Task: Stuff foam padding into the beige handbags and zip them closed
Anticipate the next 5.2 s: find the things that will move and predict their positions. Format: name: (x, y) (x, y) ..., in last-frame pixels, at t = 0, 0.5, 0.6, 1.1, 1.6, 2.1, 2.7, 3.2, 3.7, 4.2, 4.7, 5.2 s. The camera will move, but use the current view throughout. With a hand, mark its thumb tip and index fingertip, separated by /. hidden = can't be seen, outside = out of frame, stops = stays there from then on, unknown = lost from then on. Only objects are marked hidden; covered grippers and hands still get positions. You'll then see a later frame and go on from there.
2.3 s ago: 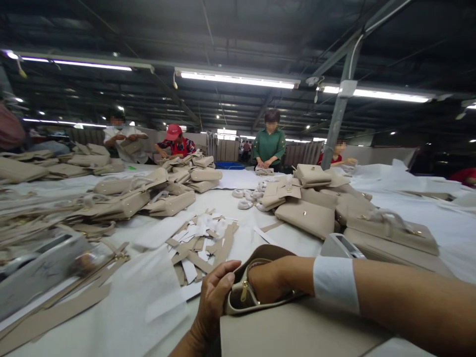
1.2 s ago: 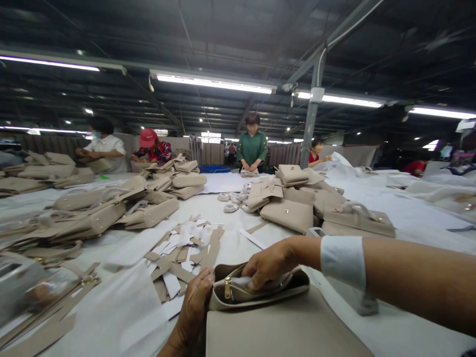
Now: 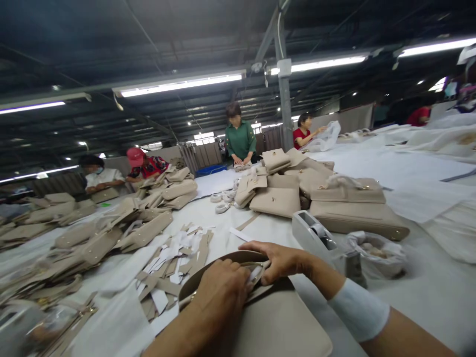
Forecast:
beige handbag: (260, 312) (254, 290) (254, 290) (248, 294) (231, 301) (212, 318) (215, 324) (218, 324) (223, 322) (224, 316) (227, 316) (216, 314)
white foam pad: (254, 276) (255, 264) (255, 263) (254, 259) (230, 269) hidden hidden hidden hidden (220, 276) (228, 279) (224, 280)
left hand: (250, 279)/(248, 288) (254, 267)/(255, 278) (255, 266)/(255, 279) (252, 258)/(250, 269) (190, 277)/(195, 272) (187, 294)/(198, 282) (194, 283)/(198, 283) (195, 286)/(196, 290) (193, 294)/(195, 289) (190, 287)/(191, 293) (191, 293)/(197, 293) (191, 292)/(201, 283)
right hand: (266, 287)/(240, 251) (268, 274)/(245, 249) (267, 272)/(245, 248) (263, 268)/(244, 250) (259, 261)/(244, 238) (212, 287)/(211, 284) (210, 284)/(205, 282) (194, 285)/(193, 286) (204, 280)/(207, 281) (212, 268)/(223, 264) unknown

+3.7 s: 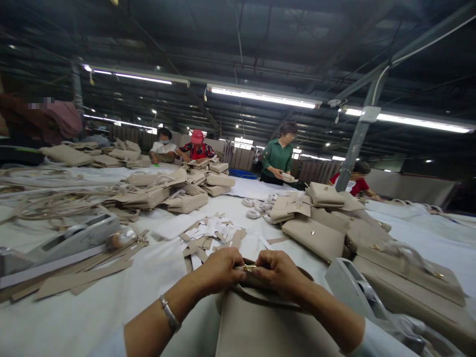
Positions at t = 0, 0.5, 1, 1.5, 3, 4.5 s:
beige handbag: (266, 317) (270, 313) (275, 314) (269, 307) (266, 322) (263, 319)
white foam pad: hidden (272, 276) (280, 283) (279, 282) hidden hidden
left hand: (241, 277)/(242, 274) (241, 270)/(239, 275) (244, 276)/(247, 278) (249, 275)/(255, 272) (245, 269)/(247, 270) (240, 276)/(242, 281)
right hand: (256, 271)/(256, 273) (266, 265)/(278, 267) unknown

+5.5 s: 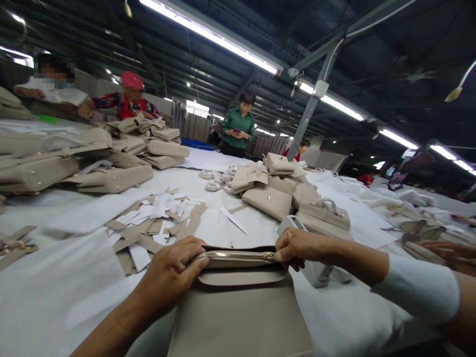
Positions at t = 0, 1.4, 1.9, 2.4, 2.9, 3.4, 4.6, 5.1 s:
beige handbag: (239, 302) (259, 275) (265, 270) (264, 275) (266, 273) (268, 272) (274, 273) (267, 281)
left hand: (205, 256)/(202, 267) (272, 238)/(268, 244) (272, 232)/(267, 244) (270, 228)/(262, 235) (267, 226)/(264, 234) (275, 239)/(269, 238) (272, 234)/(266, 244) (271, 237)/(267, 245)
right hand: (279, 260)/(289, 267) (280, 232)/(277, 227) (274, 230)/(269, 229) (272, 227)/(271, 230) (276, 226)/(273, 230) (277, 227)/(275, 232) (277, 235)/(275, 234) (278, 238)/(278, 239)

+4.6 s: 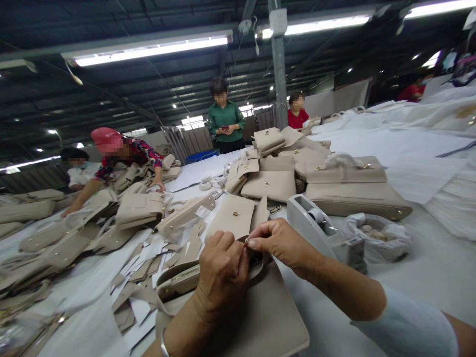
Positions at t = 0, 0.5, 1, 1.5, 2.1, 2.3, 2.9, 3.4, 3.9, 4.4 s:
beige handbag: (249, 302) (242, 317) (238, 326) (239, 328) (240, 329) (241, 329) (240, 330) (239, 333) (238, 328) (239, 328)
left hand: (246, 246)/(243, 260) (242, 251)/(244, 260) (241, 253)/(243, 261) (242, 255)/(242, 264) (243, 259)/(247, 262) (242, 259)/(246, 263) (245, 260)/(245, 265) (243, 264)/(246, 265) (242, 256)/(242, 263) (243, 255)/(245, 260)
right hand: (248, 246)/(248, 245) (250, 250)/(250, 252) (251, 254)/(250, 254) (246, 259)/(250, 257) (251, 258)/(251, 261) (250, 257)/(251, 261) (249, 263)/(249, 262) (255, 265)/(252, 268) (256, 254)/(253, 259) (249, 250)/(247, 255)

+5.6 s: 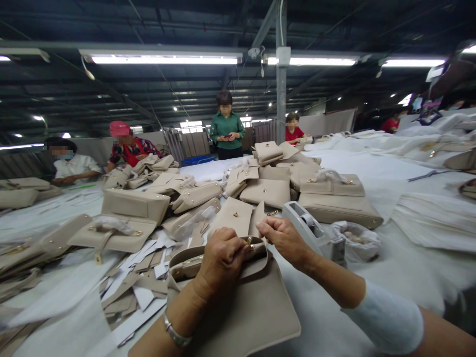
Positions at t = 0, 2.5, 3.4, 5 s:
beige handbag: (244, 299) (252, 147) (266, 153) (266, 153)
beige handbag: (236, 216) (236, 216) (226, 228) (186, 313)
white foam pad: (78, 282) (78, 282) (78, 282) outside
left hand: (246, 244)/(246, 253) (193, 261)/(189, 279) (200, 275)/(201, 279) outside
right hand: (258, 225)/(263, 239) (244, 149)/(243, 155) (234, 222)/(239, 220) (198, 257)/(203, 266)

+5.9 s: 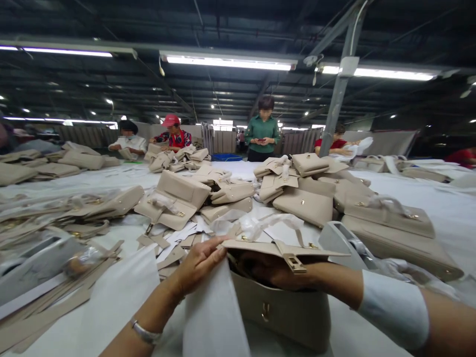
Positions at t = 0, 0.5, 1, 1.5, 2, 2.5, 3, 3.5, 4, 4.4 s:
beige handbag: (277, 302) (260, 256) (257, 250) (270, 260) (289, 265) (334, 296) stops
white foam pad: (214, 312) (220, 294) (216, 294) (222, 303) (223, 329) (269, 278) (257, 286) (253, 286) (259, 290) (265, 283)
left hand: (223, 250)/(229, 241) (233, 254)/(237, 257) (229, 253)/(230, 261) (233, 252)/(236, 255) (239, 249)/(240, 248) unknown

